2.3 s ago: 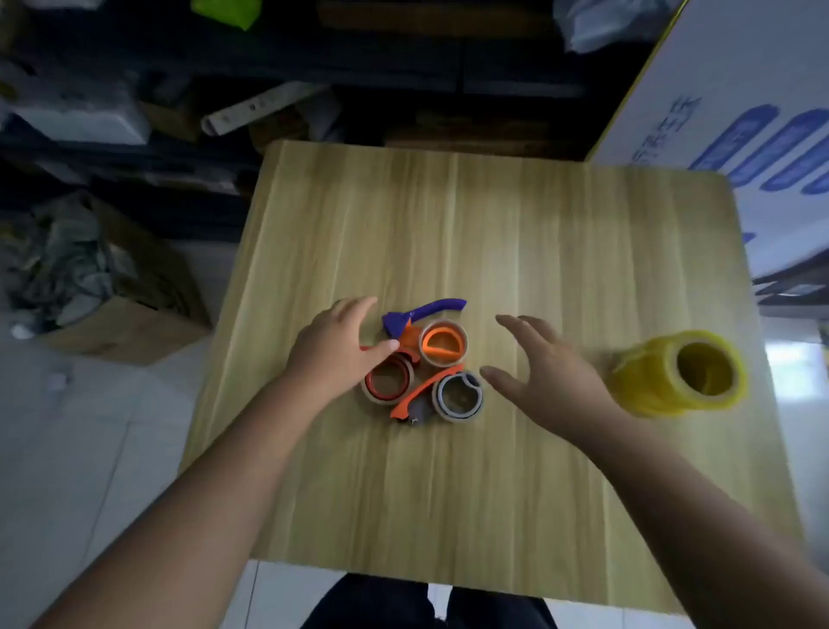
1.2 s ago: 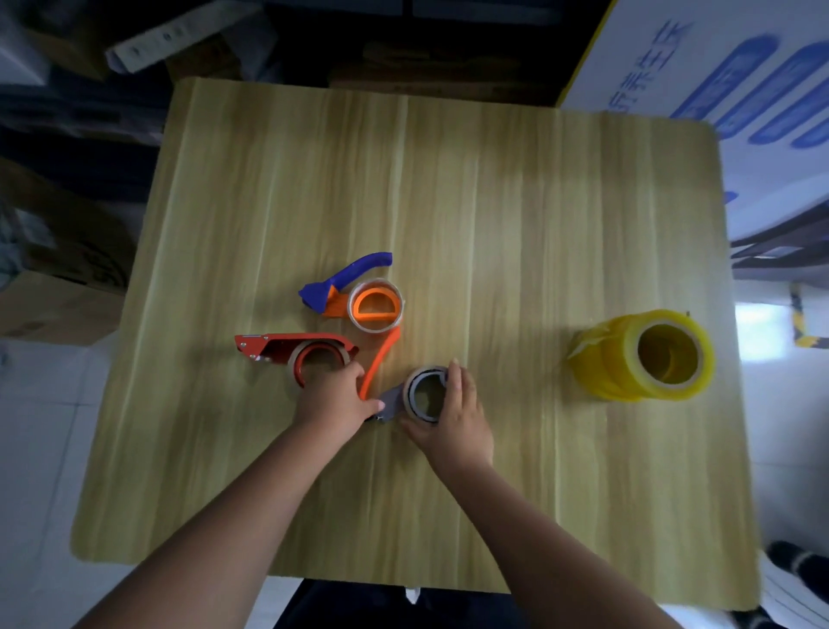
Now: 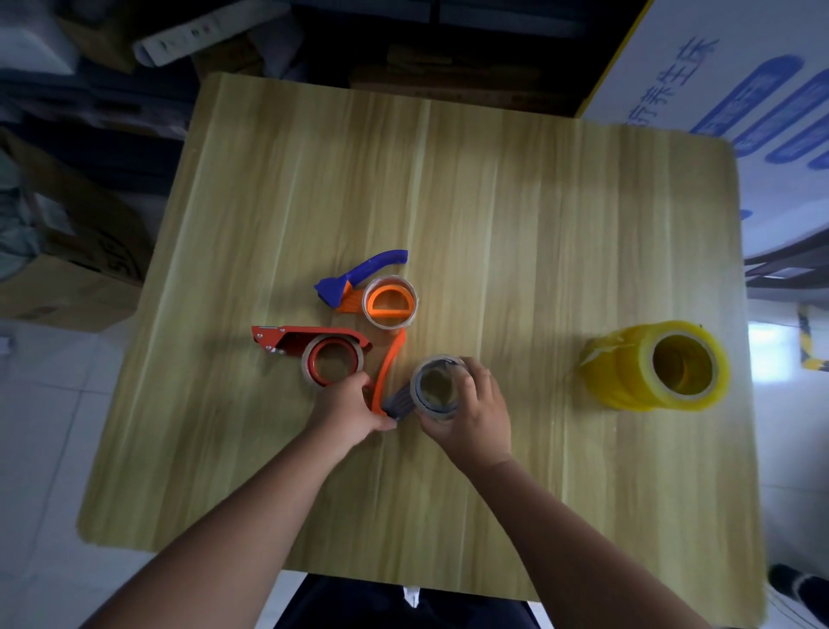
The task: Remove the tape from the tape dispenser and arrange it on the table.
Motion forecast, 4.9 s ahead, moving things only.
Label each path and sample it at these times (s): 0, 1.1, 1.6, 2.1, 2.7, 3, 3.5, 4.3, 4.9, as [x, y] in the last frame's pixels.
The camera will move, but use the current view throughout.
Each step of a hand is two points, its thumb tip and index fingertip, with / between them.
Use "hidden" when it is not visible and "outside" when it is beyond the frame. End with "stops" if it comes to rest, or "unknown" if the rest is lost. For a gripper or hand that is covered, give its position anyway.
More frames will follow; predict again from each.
red tape dispenser: [312, 348] [312, 348] [312, 348] [312, 348] [312, 348] [308, 347] [294, 343] [303, 347] [307, 344]
thin clear tape roll with blue-patterned core: [439, 386] [481, 314] [491, 315] stops
thin clear tape roll with blue-patterned core: [390, 302] [390, 302] [388, 300] [420, 281] [461, 265] stops
thin clear tape roll with red core: [333, 362] [333, 362] [333, 362] [333, 362] [333, 362] [329, 365] [328, 365] [523, 251] [532, 268]
left hand: [401, 427]/[367, 374] [340, 329]/[328, 334] [338, 295]/[334, 276] [333, 291]/[336, 286] [314, 312]/[310, 298] [305, 330]/[303, 328] [283, 331]/[281, 334] [279, 347]/[270, 334] [273, 356]/[266, 341]
right hand: [421, 410]/[449, 369] [462, 326]/[499, 274] [373, 329]/[403, 269] [401, 301]/[431, 250] [442, 266]/[483, 227] [342, 396]/[348, 381] [318, 386]/[335, 324] [493, 262]/[549, 224] [516, 267]/[566, 229]

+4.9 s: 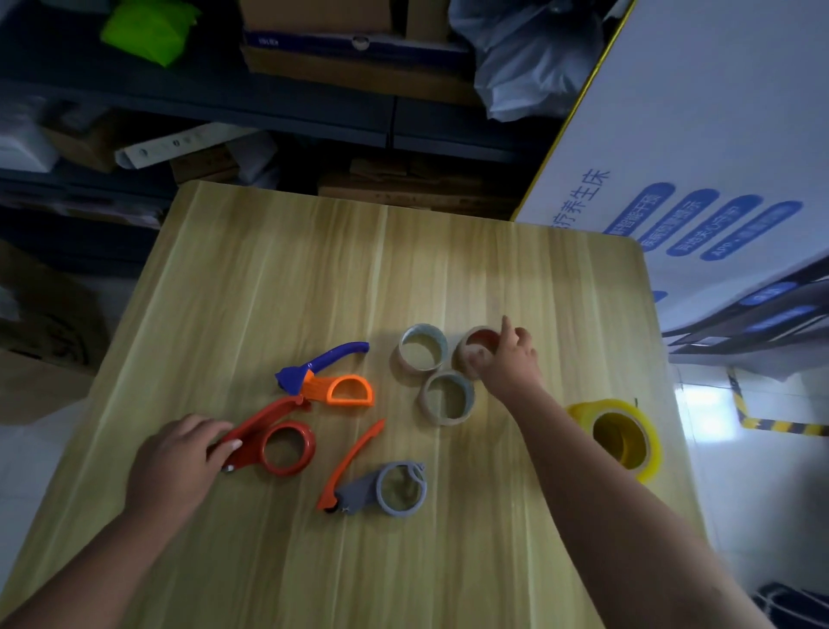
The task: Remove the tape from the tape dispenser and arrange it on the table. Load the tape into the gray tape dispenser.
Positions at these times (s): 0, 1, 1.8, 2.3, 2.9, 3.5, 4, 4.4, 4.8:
gray tape dispenser with orange handle: [372, 481] [372, 481] [359, 482] [360, 484] [356, 488] [358, 477] stops
thick yellow tape roll: [619, 440] [577, 434] [407, 483] [404, 486] [398, 494] [407, 488] stops
left hand: [229, 451]/[222, 436] [424, 486]/[409, 449] [342, 527]/[338, 525] [339, 522]/[341, 520] [331, 523]/[332, 521] [334, 526]/[330, 513] [336, 516]/[338, 506] [339, 520]/[339, 512] [342, 524]/[325, 526]
right hand: [467, 353]/[508, 317] [547, 477]/[572, 384] [392, 540]/[385, 442] [395, 543]/[382, 446] [384, 547]/[372, 458] [354, 506]/[353, 497] [351, 506]/[352, 502] [349, 509]/[361, 503] [350, 524]/[359, 496]

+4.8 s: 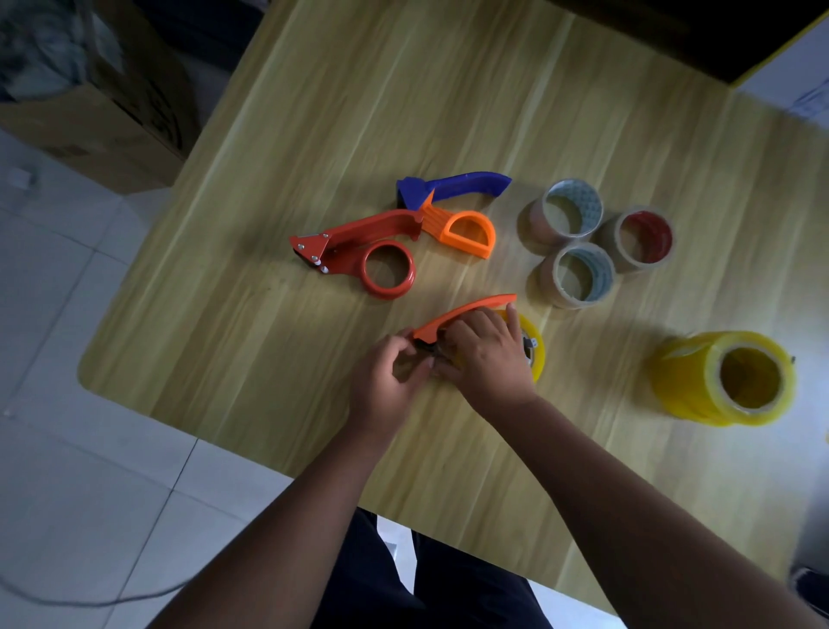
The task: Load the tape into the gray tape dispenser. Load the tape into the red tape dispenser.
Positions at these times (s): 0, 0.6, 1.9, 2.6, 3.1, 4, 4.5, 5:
gray tape dispenser with orange handle: [456, 328] [460, 328] [504, 348] [534, 377] stops
red tape dispenser: [359, 250] [359, 250] [370, 246] [330, 261] [364, 272] [371, 267] [362, 276] [362, 268]
thick yellow tape roll: [503, 349] [501, 350] [522, 369] [545, 394] stops
thick yellow tape roll: [741, 377] [741, 377] [741, 377] [741, 377] [735, 374] [426, 283] [406, 302] [401, 292]
left hand: [431, 360]/[411, 356] [421, 334]/[432, 312] [388, 287]/[395, 270] [310, 236]/[309, 228] [340, 256]/[325, 253] [298, 283]/[297, 257] [343, 304]/[338, 304] [335, 291]/[331, 292]
right hand: [434, 364]/[452, 342] [453, 345]/[448, 337] [512, 415]/[537, 318] [573, 261]/[620, 233] [685, 396]/[766, 346] [381, 327]/[433, 227] [367, 344]/[399, 255] [373, 335]/[388, 243]

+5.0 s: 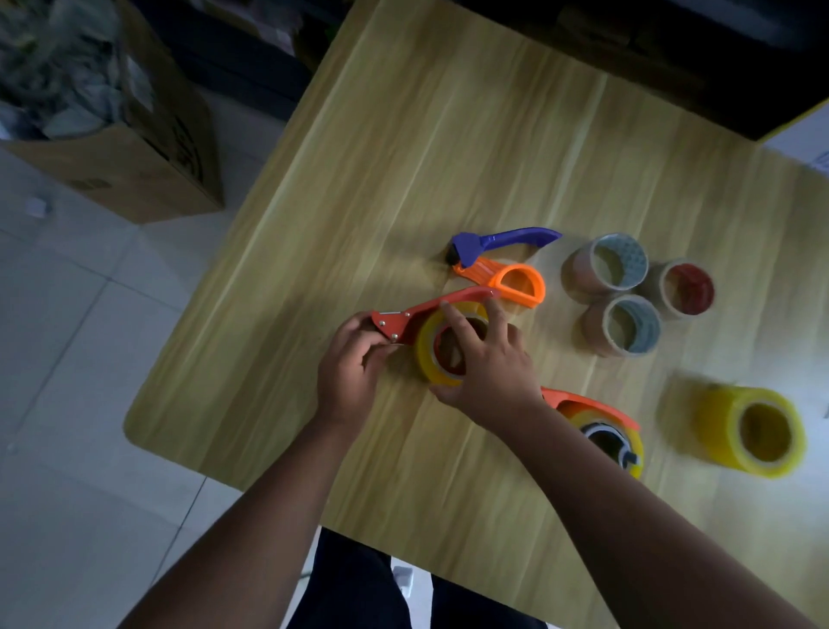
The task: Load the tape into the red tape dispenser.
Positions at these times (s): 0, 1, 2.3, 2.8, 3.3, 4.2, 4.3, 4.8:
red tape dispenser: [429, 327] [429, 325] [416, 317] [419, 324] [422, 324] [486, 406] stops
thick yellow tape roll: [457, 345] [455, 346] [457, 346] [451, 344] [451, 345] [508, 430] stops
thick yellow tape roll: [751, 429] [751, 429] [751, 429] [751, 429] [751, 429] [751, 429] [751, 429] [780, 418]
left hand: [392, 344]/[386, 344] [379, 337]/[385, 343] [382, 336]/[376, 332] [378, 336]/[375, 337] [373, 340]/[364, 343] [391, 416]/[396, 404] [365, 405]/[369, 397] [373, 361]/[386, 350]
right hand: [431, 389]/[449, 299] [430, 390]/[455, 308] [402, 326]/[403, 332] [427, 394]/[447, 291] [438, 391]/[452, 292] [610, 419]/[671, 352] [704, 412]/[785, 371] [730, 448]/[792, 379]

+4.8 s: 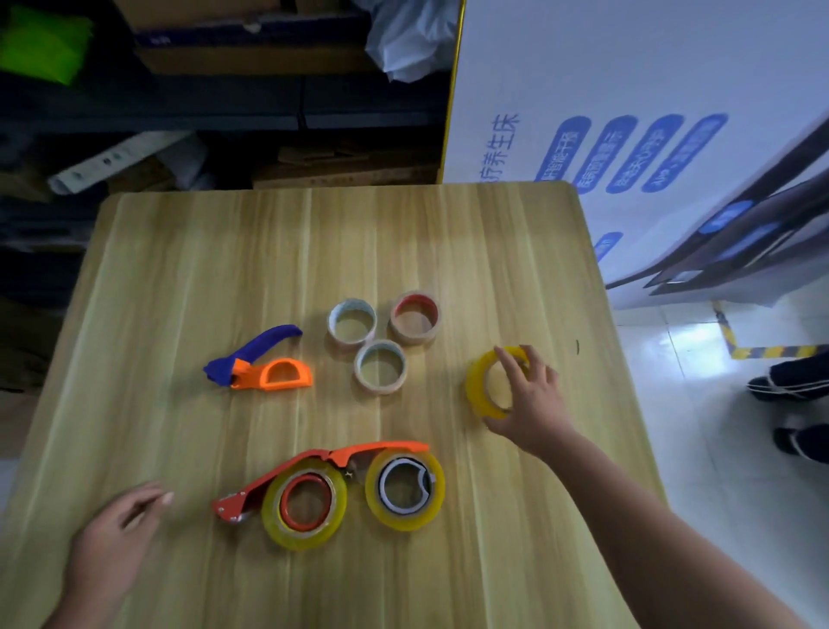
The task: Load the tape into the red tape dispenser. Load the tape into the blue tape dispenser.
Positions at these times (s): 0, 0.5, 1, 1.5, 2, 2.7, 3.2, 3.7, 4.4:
thick yellow tape roll: [505, 383] [340, 402] [285, 403] [281, 407] [283, 403] [283, 397] [276, 366] [287, 375] [281, 381]
left hand: [166, 505]/[169, 491] [297, 420]/[297, 349] [241, 425]/[239, 410] [235, 417]/[229, 412] [236, 393]/[218, 397] [220, 396]/[205, 393] [210, 381]/[209, 378] [221, 396]/[218, 393] [228, 407]/[224, 403]
right hand: [485, 424]/[500, 349] [351, 456]/[307, 372] [281, 457]/[243, 375] [271, 453]/[259, 367] [260, 391]/[278, 395] [258, 389]/[278, 399] [262, 411]/[270, 394] [283, 419]/[279, 398] [264, 425]/[267, 386]

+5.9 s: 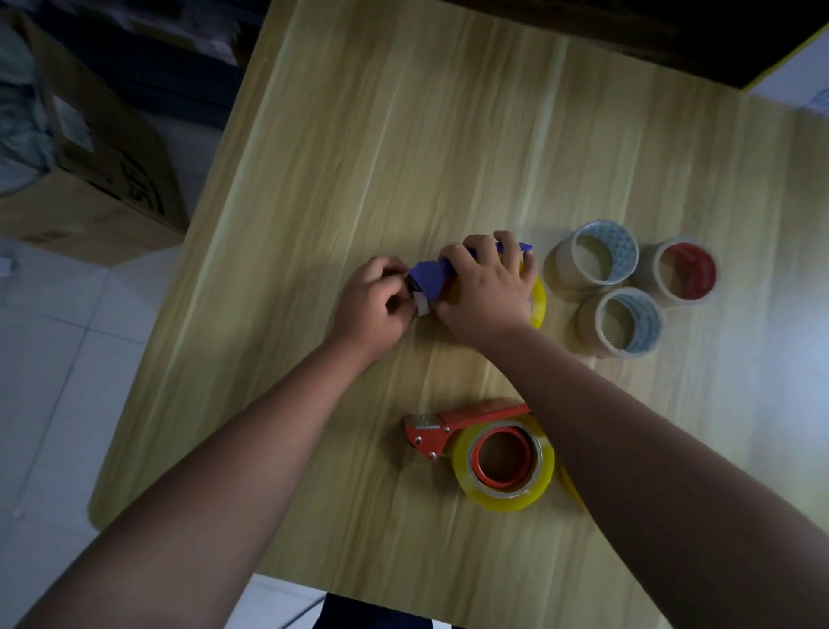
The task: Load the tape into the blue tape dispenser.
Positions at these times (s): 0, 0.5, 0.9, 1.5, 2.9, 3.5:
blue and orange tape dispenser: [456, 276] [457, 274] [457, 276] [458, 274] [528, 341] [547, 365]
thick yellow tape roll: [499, 300] [500, 299] [500, 298] [501, 297] [552, 372] [567, 389]
left hand: [415, 301]/[401, 302] [409, 286]/[398, 286] [413, 299]/[406, 292] [399, 300]/[394, 295] [493, 335]/[498, 304] [498, 375]/[488, 327]
right hand: [436, 295]/[445, 262] [437, 305]/[448, 261] [433, 293]/[454, 262] [436, 301]/[454, 259] [571, 390]/[571, 316] [666, 412]/[673, 355]

